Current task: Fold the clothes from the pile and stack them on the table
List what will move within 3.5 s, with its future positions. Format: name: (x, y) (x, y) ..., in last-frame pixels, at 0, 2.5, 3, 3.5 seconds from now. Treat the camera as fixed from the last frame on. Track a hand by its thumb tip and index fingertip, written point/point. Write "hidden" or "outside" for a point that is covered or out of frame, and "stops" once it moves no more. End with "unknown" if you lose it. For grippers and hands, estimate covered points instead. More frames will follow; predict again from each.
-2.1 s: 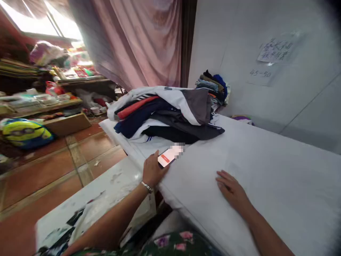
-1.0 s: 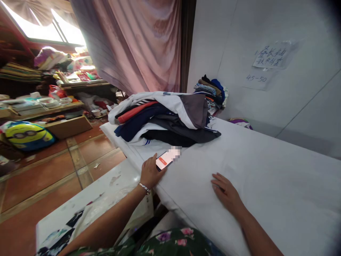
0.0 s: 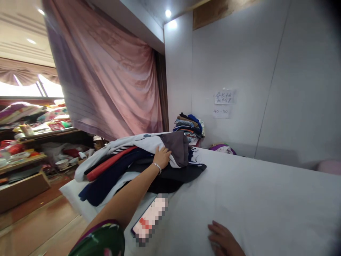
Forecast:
white zip jacket with denim hem: (149, 143) (197, 183) (203, 184) (230, 203)
right hand: (216, 247)/(208, 237) (241, 219)/(234, 216) (244, 215)/(237, 211) (298, 221)/(267, 207)

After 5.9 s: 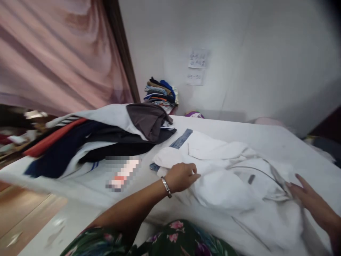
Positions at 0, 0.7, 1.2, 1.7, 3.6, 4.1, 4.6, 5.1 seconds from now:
white zip jacket with denim hem: (229, 181) (214, 181) (219, 173) (210, 173) (206, 106) (205, 127) (205, 147) (200, 157)
left hand: (199, 175)/(197, 175) (218, 148)/(217, 146) (185, 82)/(183, 84) (197, 138)/(201, 127) unknown

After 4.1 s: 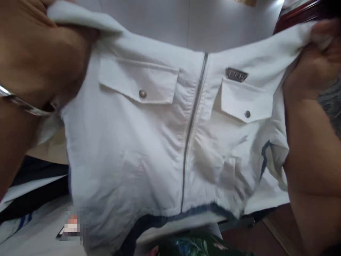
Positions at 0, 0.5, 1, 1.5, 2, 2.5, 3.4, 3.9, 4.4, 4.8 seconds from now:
white zip jacket with denim hem: (173, 134) (176, 151) (175, 162) (175, 162) (177, 168) (177, 167) (177, 167) (176, 161) (178, 169) (177, 171)

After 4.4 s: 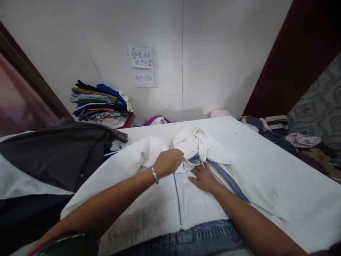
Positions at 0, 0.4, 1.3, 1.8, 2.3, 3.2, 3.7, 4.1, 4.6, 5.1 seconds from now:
white zip jacket with denim hem: (177, 192) (176, 188) (175, 181) (175, 181) (175, 181) (174, 177) (175, 181) (176, 180) (183, 182) (183, 183)
left hand: (182, 158)/(182, 156) (179, 148)/(174, 146) (167, 146)/(164, 139) (159, 169)/(157, 162) (123, 213)/(117, 203) unknown
right hand: (189, 178)/(188, 171) (189, 178)/(187, 169) (189, 179)/(187, 168) (190, 178)/(189, 167) (203, 178)/(200, 169) (245, 178)/(242, 175) (250, 167)/(245, 163) (240, 161)/(236, 160) (231, 167)/(230, 170) (208, 179)/(204, 171)

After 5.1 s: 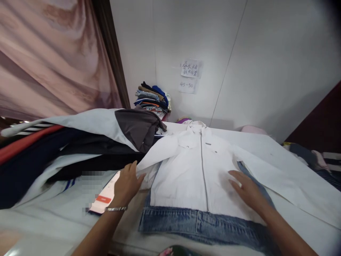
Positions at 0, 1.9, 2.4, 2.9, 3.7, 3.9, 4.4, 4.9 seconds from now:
white zip jacket with denim hem: (204, 178) (203, 176) (199, 176) (199, 176) (199, 176) (199, 176) (200, 172) (201, 174)
left hand: (143, 172)/(136, 161) (147, 107)/(145, 106) (171, 145)/(169, 141) (183, 141)/(181, 136) (177, 143)/(173, 139) (179, 141)/(173, 141) (176, 132)/(176, 132) (184, 139)/(184, 135)
right hand: (231, 180)/(228, 173) (215, 189)/(212, 183) (215, 189)/(212, 182) (212, 152)/(212, 146) (215, 143)/(216, 140) (216, 147)/(219, 144) stops

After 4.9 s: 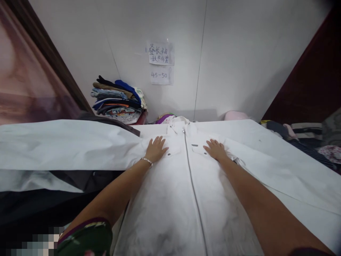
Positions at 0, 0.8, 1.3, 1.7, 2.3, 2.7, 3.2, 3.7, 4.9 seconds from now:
white zip jacket with denim hem: (191, 181) (191, 181) (191, 181) (195, 188) (195, 197) stops
left hand: (166, 147)/(164, 140) (169, 160)/(167, 155) (140, 234)/(137, 214) outside/(120, 232) outside/(134, 227) outside/(151, 226) outside/(153, 229) outside/(159, 250) outside/(168, 231)
right hand: (205, 147)/(207, 142) (207, 170)/(206, 160) (243, 200)/(239, 186) (284, 229)/(277, 208) (274, 235)/(262, 209) (251, 237)/(242, 211) (230, 176)/(230, 167) (233, 178)/(231, 168) (235, 183)/(223, 172)

